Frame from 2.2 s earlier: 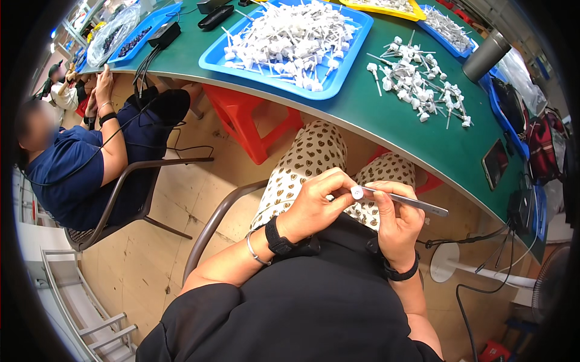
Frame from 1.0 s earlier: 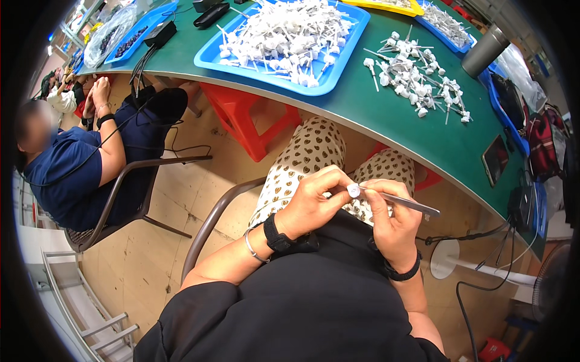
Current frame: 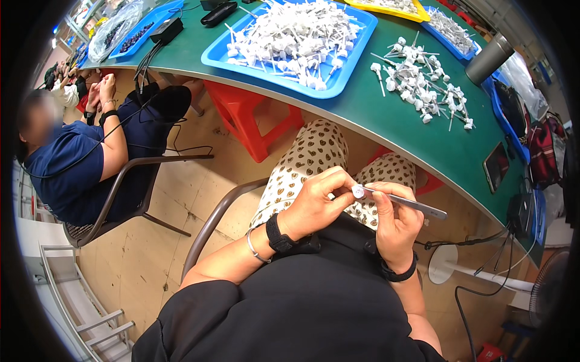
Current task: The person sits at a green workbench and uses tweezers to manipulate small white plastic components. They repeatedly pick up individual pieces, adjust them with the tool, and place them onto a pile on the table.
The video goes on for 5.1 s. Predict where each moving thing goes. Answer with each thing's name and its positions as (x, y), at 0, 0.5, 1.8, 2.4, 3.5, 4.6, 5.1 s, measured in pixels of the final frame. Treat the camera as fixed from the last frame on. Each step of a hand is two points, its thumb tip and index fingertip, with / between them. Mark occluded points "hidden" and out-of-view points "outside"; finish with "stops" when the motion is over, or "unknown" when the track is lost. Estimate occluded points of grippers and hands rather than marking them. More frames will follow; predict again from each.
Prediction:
metal tweezers: (406, 202) (404, 203) (409, 198) (422, 187) (371, 188) (379, 183) (438, 192)
white plastic component with stem: (358, 191) (358, 193) (354, 192) (354, 179) (359, 182) (357, 185) hidden
left hand: (354, 195)/(354, 190) (356, 197)/(355, 193) (353, 194)/(357, 190) (354, 192)/(359, 172) (358, 194)/(362, 176) (359, 192)/(360, 181) (317, 27)/(306, 4)
right hand: (374, 193)/(375, 187) (371, 194)/(373, 190) (382, 194)/(383, 183) (403, 181)/(394, 178) (356, 193)/(352, 192) (364, 189)/(354, 174) (444, 196)/(415, 174)

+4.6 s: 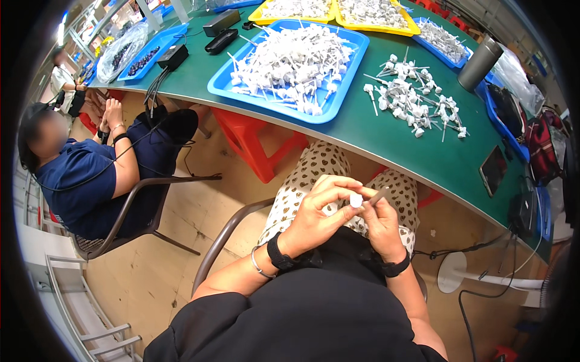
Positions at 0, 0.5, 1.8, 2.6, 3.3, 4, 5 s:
metal tweezers: (377, 197) (430, 202) (419, 202) (412, 214) (423, 205) (366, 210) (400, 190)
white plastic component with stem: (370, 92) (370, 92) (368, 196) (366, 200) (361, 195) (354, 205) (361, 204)
left hand: (357, 206)/(358, 196) (312, 54)/(300, 32) (365, 202)/(367, 194) (363, 204)/(365, 198) (360, 206)/(365, 197) (352, 197)/(357, 203) (361, 215)/(362, 202)
right hand: (363, 204)/(354, 191) (436, 205)/(408, 186) (405, 206)/(404, 192) (383, 206)/(386, 199) (398, 198)/(390, 194) (357, 212)/(357, 212) (387, 195)/(371, 187)

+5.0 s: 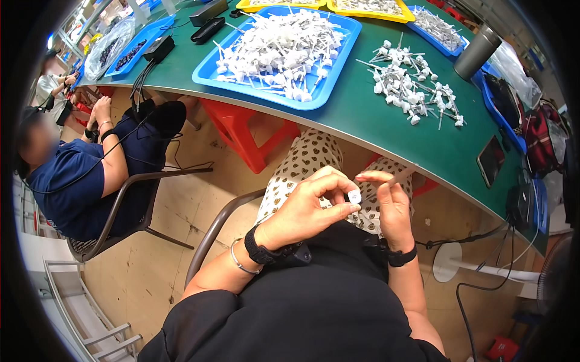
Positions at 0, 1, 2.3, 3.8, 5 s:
metal tweezers: (395, 180) (371, 198) (409, 189) (396, 191) (377, 188)
white plastic component with stem: (354, 195) (342, 186) (347, 191) (350, 196) (350, 199)
right hand: (381, 185)/(364, 177) (356, 198)/(349, 190) (395, 190)/(381, 174) (387, 188)/(383, 184) (383, 181)/(372, 182)

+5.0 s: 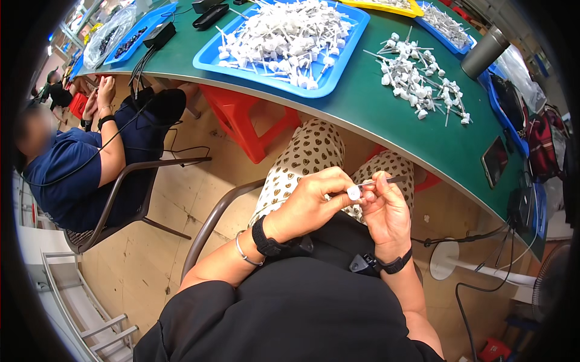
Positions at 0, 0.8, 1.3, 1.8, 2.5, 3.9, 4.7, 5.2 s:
metal tweezers: (381, 182) (400, 193) (401, 191) (402, 194) (401, 198) (399, 202) (404, 209) (401, 204)
right hand: (387, 175)/(376, 176) (385, 187)/(383, 179) (385, 184)/(382, 182) (381, 188)/(380, 184) (377, 190)/(377, 186) (369, 193)/(371, 193) (375, 196)/(377, 193) (372, 193)/(371, 190)

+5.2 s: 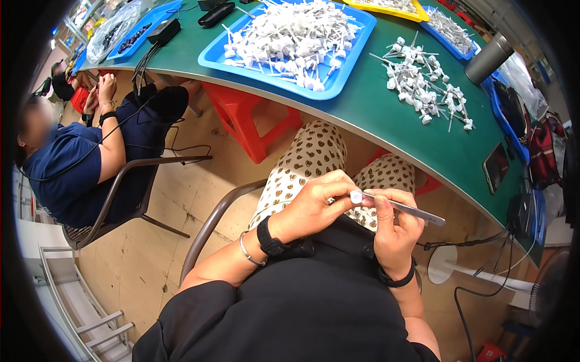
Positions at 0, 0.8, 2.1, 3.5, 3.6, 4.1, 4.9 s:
metal tweezers: (404, 208) (404, 206) (388, 214) (404, 203) (402, 203) (406, 205) (408, 204)
left hand: (358, 201)/(362, 196) (357, 201)/(361, 196) (353, 202)/(356, 197) (355, 198)/(361, 192) (355, 199)/(361, 193) (354, 200)/(360, 193) (350, 195)/(358, 183)
right hand: (376, 196)/(375, 194) (375, 197)/(373, 193) (361, 201)/(363, 199) (380, 193)/(376, 191) (377, 194)/(374, 191) (382, 196)/(379, 192) (388, 195)/(386, 189)

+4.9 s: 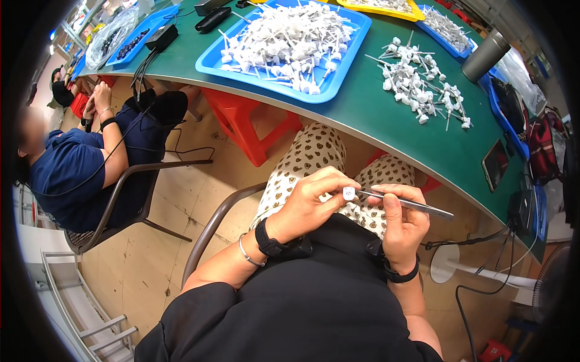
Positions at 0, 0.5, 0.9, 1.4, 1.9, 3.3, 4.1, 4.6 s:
metal tweezers: (406, 204) (427, 203) (445, 203) (453, 204) (452, 202) (385, 195) (441, 202) (413, 198)
white plastic component with stem: (349, 193) (352, 163) hidden hidden hidden hidden hidden hidden
white plastic component with stem: hidden hidden hidden hidden hidden (376, 185) (361, 176) (355, 182)
left hand: (349, 196)/(356, 184) (355, 167)/(360, 153) (285, 8)/outside (407, 102)/(406, 101) (414, 74)/(409, 73) (364, 195)/(367, 191) (356, 188)/(360, 181) (350, 190)/(356, 180)
right hand: (385, 196)/(384, 190) (416, 197)/(414, 186) (438, 197)/(432, 185) (446, 198)/(440, 185) (446, 196)/(440, 185) (383, 192)/(382, 181) (439, 200)/(421, 169) (391, 199)/(395, 180)

